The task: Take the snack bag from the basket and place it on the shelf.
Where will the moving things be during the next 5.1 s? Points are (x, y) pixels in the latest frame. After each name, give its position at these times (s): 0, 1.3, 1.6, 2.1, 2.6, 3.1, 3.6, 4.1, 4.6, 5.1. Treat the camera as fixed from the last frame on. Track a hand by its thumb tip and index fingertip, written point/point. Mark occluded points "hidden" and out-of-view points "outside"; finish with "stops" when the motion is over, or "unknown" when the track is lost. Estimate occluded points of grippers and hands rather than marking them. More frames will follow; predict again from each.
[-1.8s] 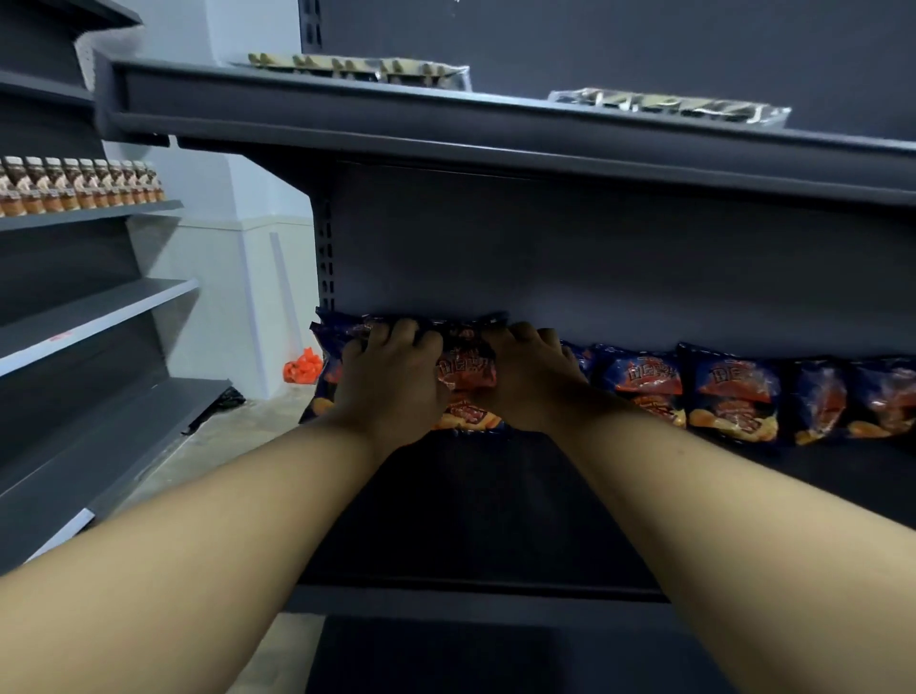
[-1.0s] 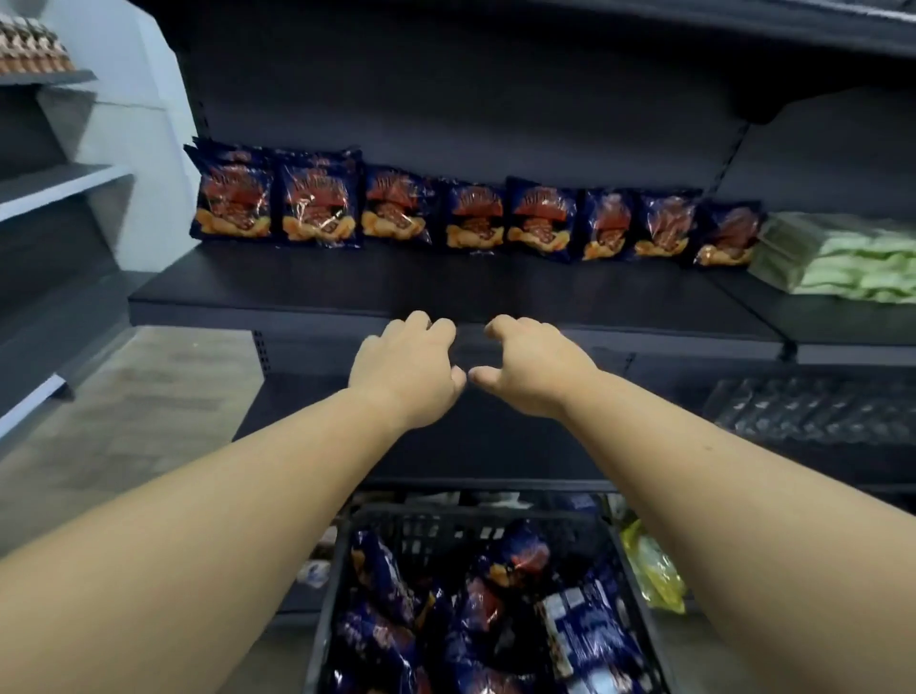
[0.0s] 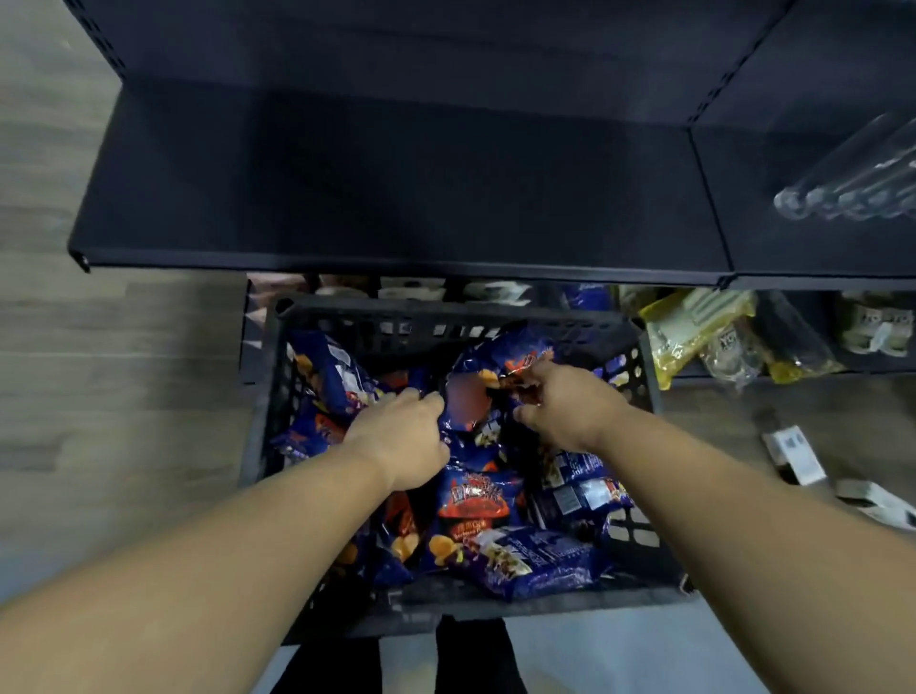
blue chip bag: (475, 512) (449, 477) (434, 448) (445, 424) (458, 164) hidden hidden outside outside outside
blue chip bag: (508, 358) (491, 366) (487, 382) (506, 367) (632, 150) outside outside outside outside outside
left hand: (448, 437)/(439, 405) (477, 452)/(460, 420) (456, 424)/(441, 389) (453, 417)/(428, 372) (475, 158)/(436, 33) unknown
right hand: (514, 407)/(526, 379) (507, 365)/(511, 340) (502, 391)/(500, 355) (518, 368)/(518, 333) (650, 141)/(665, 64) outside unknown

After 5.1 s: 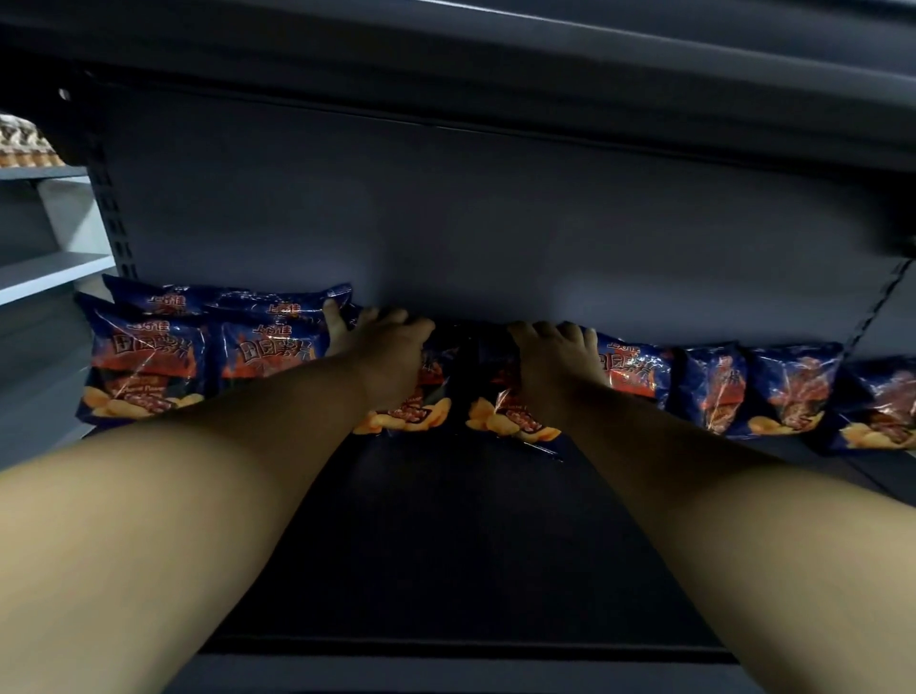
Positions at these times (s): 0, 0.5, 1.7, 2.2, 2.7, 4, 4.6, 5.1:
blue chip bag: (415, 389) (408, 394) (390, 382) stops
left hand: (409, 368)/(432, 315) (415, 384)/(427, 311) (425, 415)/(435, 332) (453, 406)/(453, 345) (535, 593)/(524, 573) outside outside outside
right hand: (535, 366)/(510, 313) (504, 387)/(504, 318) (471, 433)/(483, 340) (477, 428)/(499, 347) (591, 553)/(591, 529) outside outside outside

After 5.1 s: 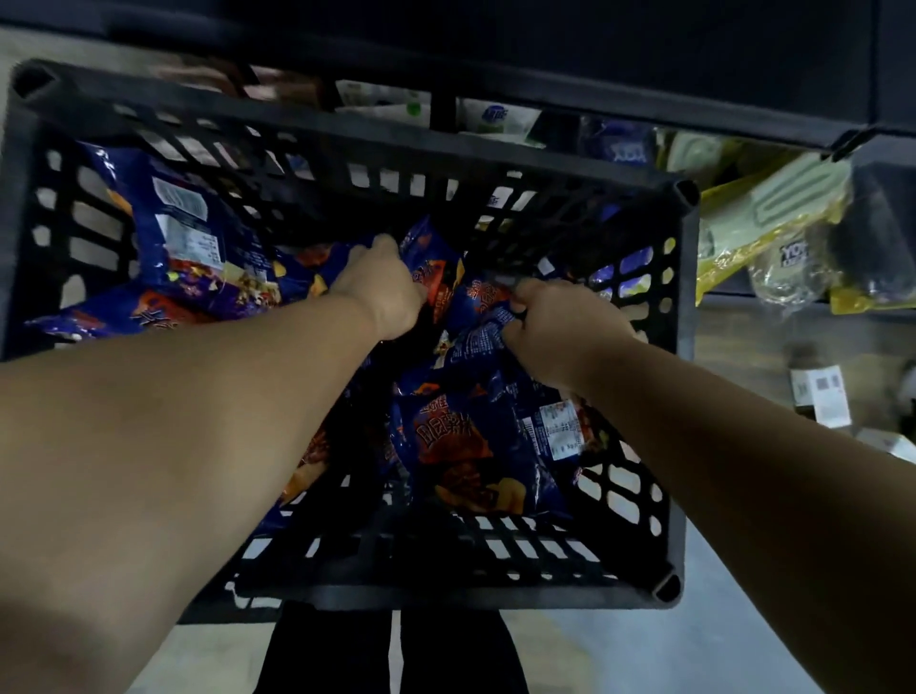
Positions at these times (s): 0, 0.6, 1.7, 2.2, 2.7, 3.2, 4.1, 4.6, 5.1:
blue chip bag: (428, 275) (386, 273) (238, 133) hidden hidden hidden hidden hidden hidden
blue chip bag: (465, 446) (486, 456) (540, 188) hidden hidden hidden hidden hidden hidden
left hand: (422, 281)/(387, 252) (383, 256)/(355, 224) (217, 64)/outside unknown
right hand: (508, 315)/(509, 294) (395, 439)/(417, 373) (568, 118)/(541, 24) unknown

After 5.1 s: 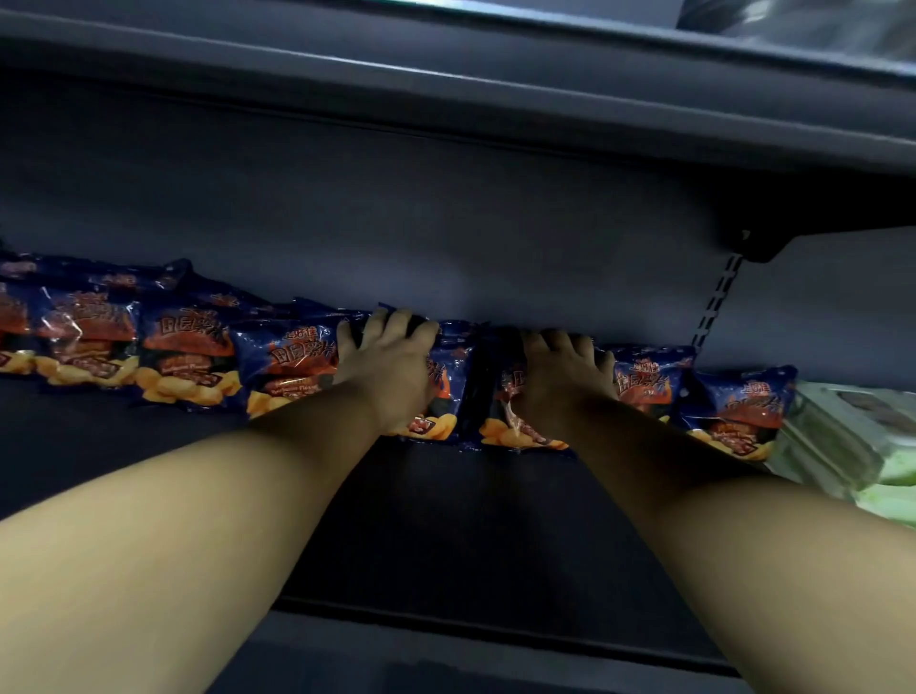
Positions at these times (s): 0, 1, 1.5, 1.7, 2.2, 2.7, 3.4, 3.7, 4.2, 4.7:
left hand: (433, 376)/(433, 310) (342, 656)/(353, 588) outside outside outside outside outside outside outside outside
right hand: (503, 389)/(524, 316) (397, 678)/(454, 591) outside outside outside outside outside outside outside outside

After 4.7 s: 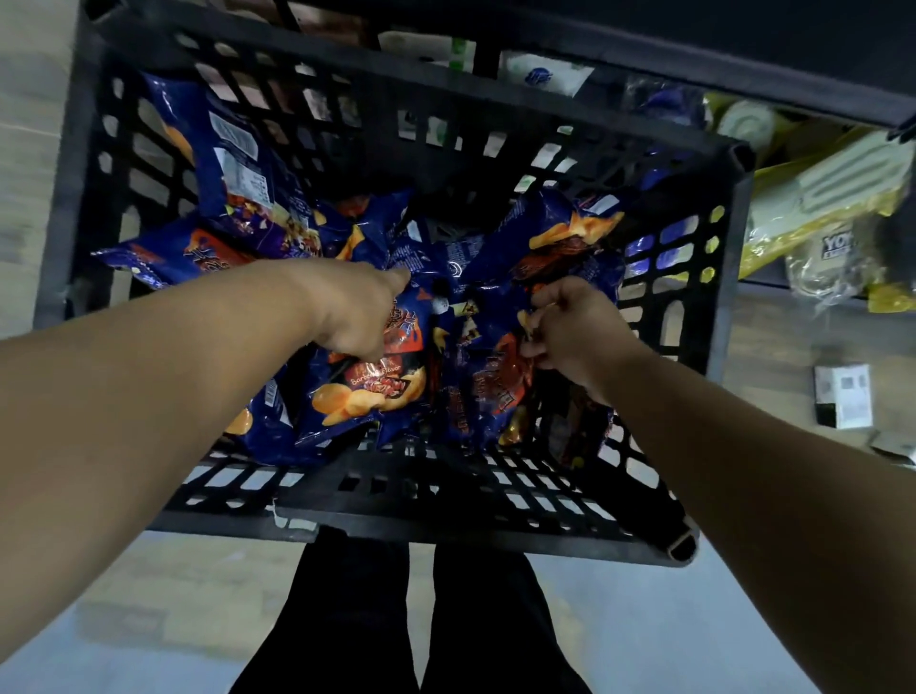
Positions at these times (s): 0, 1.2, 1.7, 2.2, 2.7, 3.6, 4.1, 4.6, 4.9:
blue chip bag: (379, 365) (389, 363) (388, 372) (388, 369) (390, 364) outside hidden hidden hidden
blue chip bag: (494, 358) (510, 327) (493, 350) (489, 358) (492, 344) outside hidden hidden hidden
left hand: (377, 352)/(408, 258) (417, 362)/(416, 274) (416, 365)/(420, 277) (422, 351)/(433, 277) (426, 349)/(423, 274) unknown
right hand: (544, 319)/(528, 305) (523, 307)/(552, 294) (519, 351)/(548, 318) (478, 378)/(511, 279) (475, 363)/(506, 282) unknown

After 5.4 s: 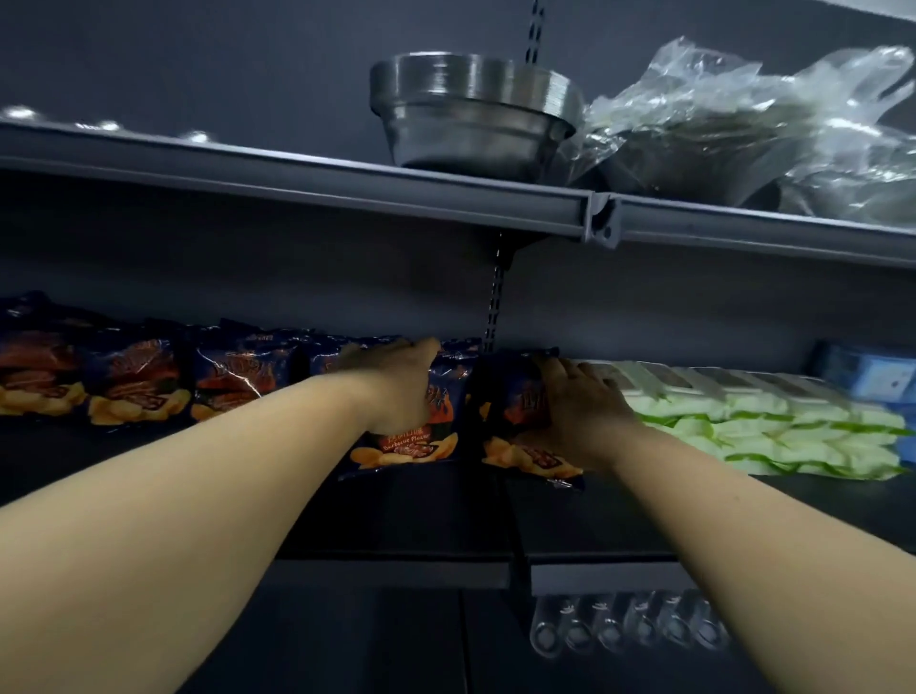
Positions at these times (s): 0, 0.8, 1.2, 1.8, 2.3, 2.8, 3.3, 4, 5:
blue chip bag: (411, 418) (433, 398) (435, 400) (443, 395) (435, 389) (435, 389) (435, 389) (435, 389) hidden
blue chip bag: (527, 422) (513, 398) (512, 399) (516, 398) (520, 395) (520, 395) (520, 395) (520, 395) hidden
left hand: (429, 399)/(438, 336) (447, 384)/(453, 338) (441, 382)/(452, 339) (450, 388)/(459, 328) (465, 386)/(459, 327) (361, 468)/(364, 390) (172, 575)/(172, 531) outside outside
right hand: (504, 430)/(532, 345) (502, 406)/(507, 336) (499, 400)/(505, 337) (495, 403)/(503, 335) (474, 395)/(487, 334) (371, 476)/(410, 394) (224, 596)/(281, 485) outside outside

